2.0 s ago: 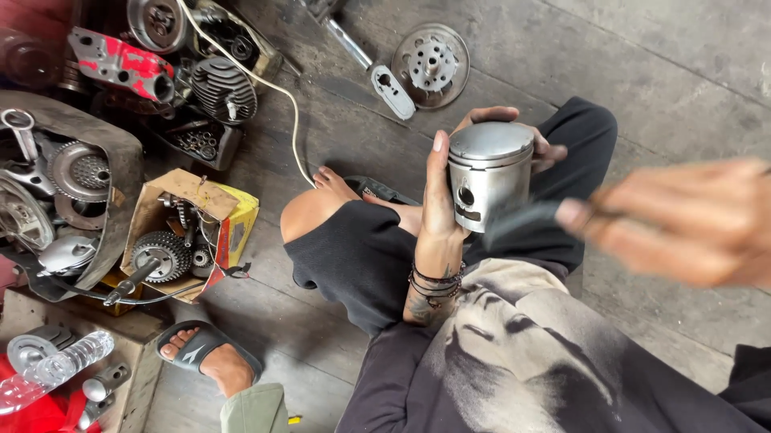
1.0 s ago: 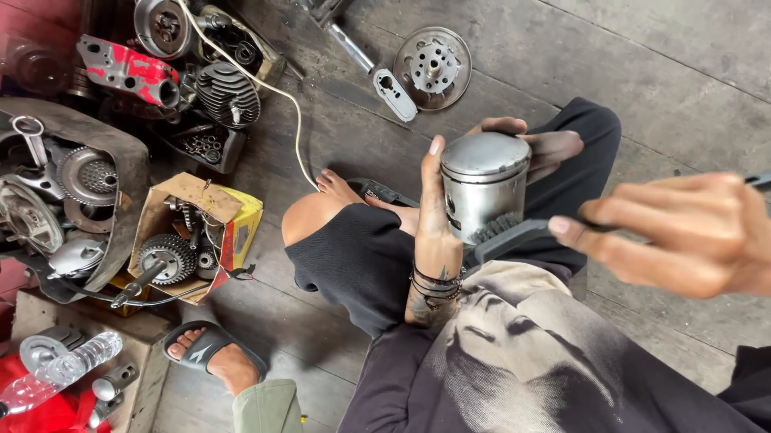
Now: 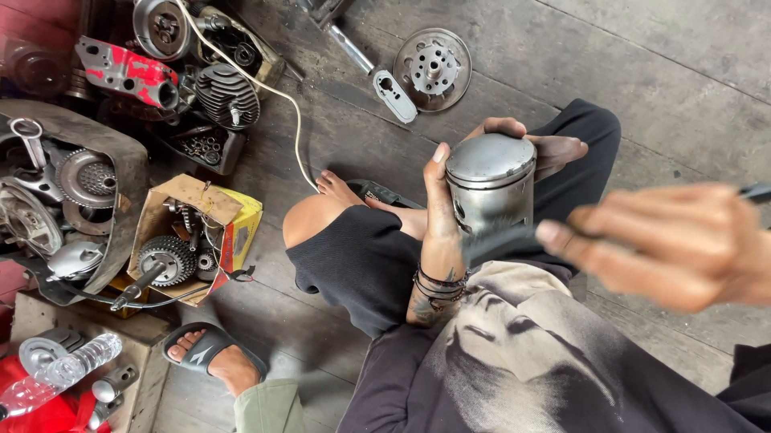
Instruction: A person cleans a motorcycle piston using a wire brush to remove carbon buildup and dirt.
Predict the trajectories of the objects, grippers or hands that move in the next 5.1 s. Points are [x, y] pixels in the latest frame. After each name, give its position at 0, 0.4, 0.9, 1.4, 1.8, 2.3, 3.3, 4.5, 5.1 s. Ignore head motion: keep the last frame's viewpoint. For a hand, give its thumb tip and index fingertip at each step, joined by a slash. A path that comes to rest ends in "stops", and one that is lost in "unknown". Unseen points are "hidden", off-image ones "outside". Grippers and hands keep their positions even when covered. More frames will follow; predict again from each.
silver metal piston: [492, 190] [486, 188] [480, 188] [485, 187] [486, 187] [476, 189] [509, 188] [505, 187] [490, 198]
gray-handled wire brush: [576, 232] [582, 230] [580, 232] [612, 206] [610, 216] [612, 196] [606, 200] [641, 193] [621, 192]
left hand: [446, 139]/[520, 133] [435, 137]/[518, 134] [429, 139]/[509, 135] [438, 137]/[515, 133] [439, 136]/[516, 137] [431, 134]/[507, 139] [457, 151]/[530, 133] [459, 158]/[527, 128] [461, 210]/[521, 126]
right hand: [577, 223]/[579, 229] [593, 231]/[566, 217] [577, 222]/[578, 230] [631, 232]/[590, 207] [638, 234]/[591, 216] [639, 221]/[599, 201] [635, 223]/[593, 200] [648, 224]/[625, 197] [647, 214]/[608, 190]

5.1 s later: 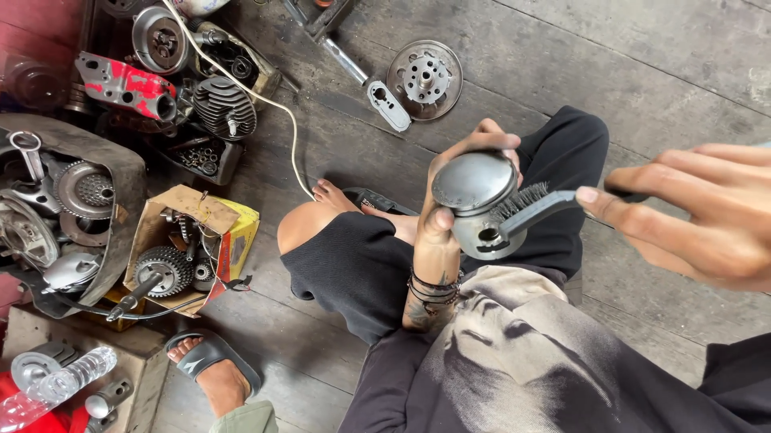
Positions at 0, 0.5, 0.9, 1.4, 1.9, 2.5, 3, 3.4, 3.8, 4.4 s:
gray-handled wire brush: [606, 196] [593, 193] [596, 198] [590, 214] [594, 213] [589, 214] [584, 212] [592, 218] [596, 213] [603, 218]
left hand: [451, 216]/[507, 135] [427, 175]/[494, 136] [447, 185]/[498, 142] [442, 179]/[491, 141] [443, 184]/[487, 142] [444, 177]/[498, 145] [452, 182]/[499, 144] [440, 179]/[497, 146] [433, 181]/[495, 149] [410, 173]/[490, 158]
right hand: [632, 217]/[594, 195] [604, 200]/[582, 191] [609, 214]/[584, 201] [605, 232]/[572, 220] [606, 231]/[575, 217] [612, 229]/[573, 212] [598, 237]/[561, 218] [608, 236]/[578, 216] [616, 233]/[582, 210] [619, 236]/[599, 218]

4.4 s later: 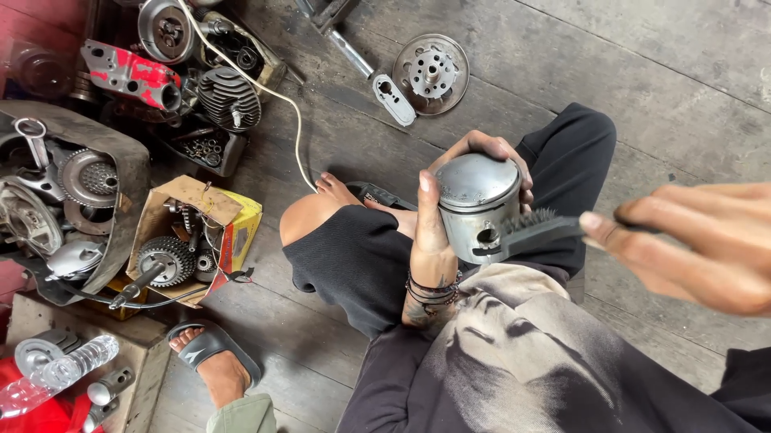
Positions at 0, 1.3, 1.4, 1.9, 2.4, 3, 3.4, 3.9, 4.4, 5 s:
gray-handled wire brush: [611, 224] [609, 214] [594, 237] [591, 233] [585, 227] [586, 225] [601, 206] [594, 224] [605, 209] [591, 230]
left hand: [418, 175]/[500, 161] [410, 160]/[499, 167] [415, 157]/[499, 166] [440, 169]/[498, 177] [441, 173]/[501, 178] [444, 172]/[508, 175] [443, 178]/[508, 171] [459, 187]/[515, 171] [445, 178]/[506, 173] [450, 171]/[514, 169]
right hand: [627, 242]/[608, 224] [620, 243]/[591, 228] [616, 247]/[584, 231] [607, 245]/[582, 233] [603, 244]/[570, 226] [610, 246]/[577, 229] [614, 231]/[586, 211] [615, 243]/[579, 224] [610, 233]/[585, 217] [601, 244]/[575, 232]

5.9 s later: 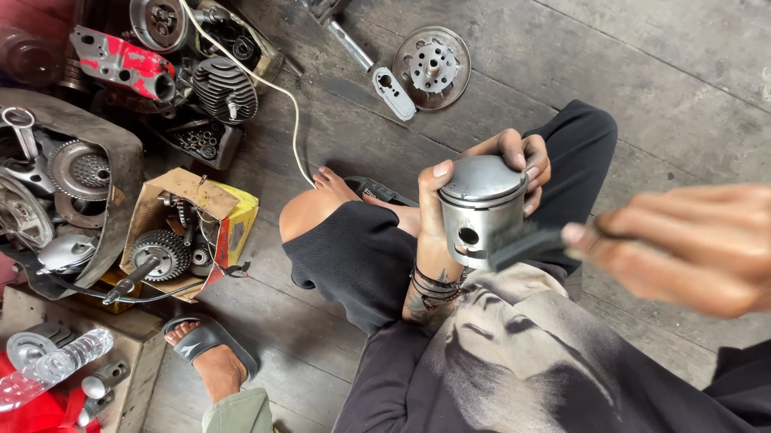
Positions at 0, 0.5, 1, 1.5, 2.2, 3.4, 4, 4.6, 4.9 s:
silver metal piston: [483, 210] [477, 211] [488, 206] [493, 206] [495, 210] [489, 190] [491, 199] [487, 185] [492, 186]
gray-handled wire brush: [594, 233] [631, 192] [632, 196] [605, 210] [596, 225] [615, 213] [607, 224] [594, 226] [584, 232]
left hand: [447, 163]/[511, 170] [434, 169]/[510, 173] [449, 173]/[515, 165] [461, 189]/[522, 164] [450, 191]/[521, 167] [448, 177]/[497, 140] [428, 179]/[505, 154] [432, 195]/[487, 141] [435, 186]/[489, 142]
right hand: [608, 252]/[583, 235] [623, 206]/[620, 192] [622, 220]/[617, 202] [617, 234]/[599, 211] [608, 244]/[585, 221] [613, 239]/[599, 220] [615, 251]/[598, 230] [611, 246]/[589, 230] [594, 244]/[584, 236]

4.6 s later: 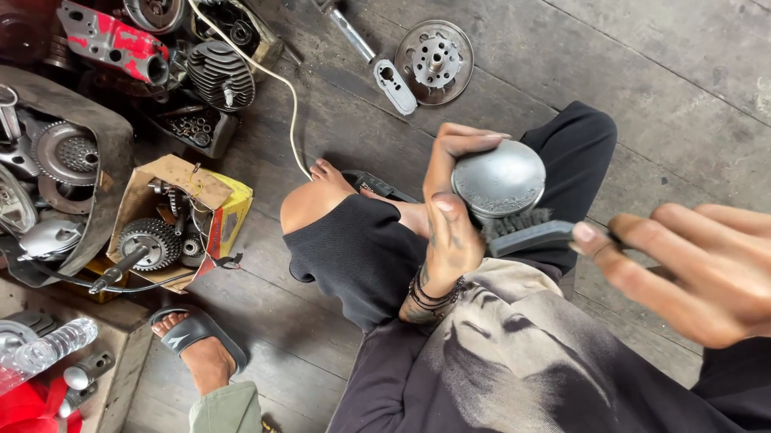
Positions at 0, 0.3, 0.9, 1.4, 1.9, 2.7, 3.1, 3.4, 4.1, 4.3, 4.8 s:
silver metal piston: [499, 189] [504, 190] [494, 223] [470, 211] [474, 215] [481, 227] [477, 214] [491, 208] [481, 213] [472, 220] [479, 195]
gray-handled wire brush: [600, 235] [589, 240] [643, 229] [615, 204] [602, 210] [599, 225] [598, 221] [605, 221] [627, 199] [616, 207] [573, 255]
left hand: [444, 198]/[499, 143] [447, 188]/[501, 145] [459, 196]/[526, 180] [441, 165]/[504, 175] [458, 153]/[512, 164] [393, 214]/[425, 223] [464, 150]/[515, 166] [457, 156]/[511, 172] [455, 147]/[508, 163] [455, 143]/[506, 157] [460, 144]/[517, 156]
right hand: [615, 256]/[594, 238] [599, 253]/[589, 244] [628, 247]/[633, 228] [613, 219]/[622, 198] [602, 225]/[605, 205] [599, 244]/[594, 217] [600, 236]/[599, 223] [606, 234]/[610, 226] [617, 210]/[631, 190] [610, 219]/[614, 201] [581, 275]/[582, 263]

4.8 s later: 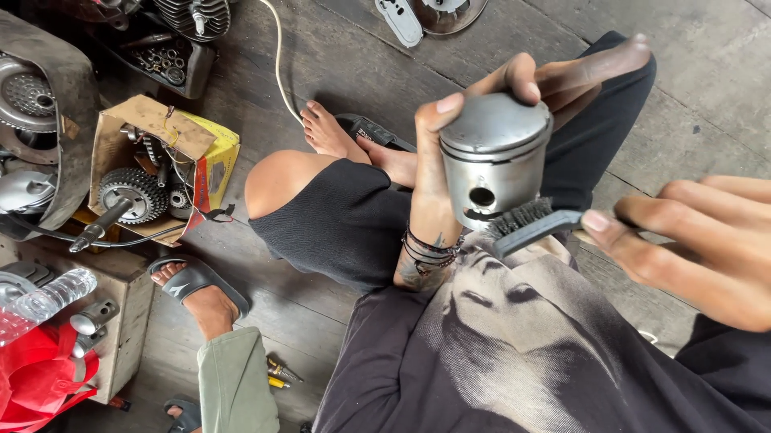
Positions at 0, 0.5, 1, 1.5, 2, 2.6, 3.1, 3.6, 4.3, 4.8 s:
silver metal piston: [495, 160] [507, 148] [503, 147] [506, 134] [502, 129] [474, 98] outside outside outside outside
gray-handled wire brush: [605, 223] [599, 213] [615, 176] [641, 162] [639, 139] [610, 136] [604, 95] [582, 114] [588, 94] [672, 96]
left hand: [473, 95]/[545, 108] [466, 95]/[527, 92] [474, 99]/[523, 89] [474, 79]/[524, 73] [465, 68]/[517, 66] [400, 52]/[469, 2] outside outside outside outside
right hand: [613, 245]/[615, 232] [611, 222]/[612, 217] [590, 168]/[603, 179] [579, 167]/[593, 174] [577, 149]/[598, 164] [577, 143]/[584, 140] [609, 129]/[635, 83] [589, 170]/[635, 117] [581, 118]/[619, 59] [686, 138]/[705, 104]

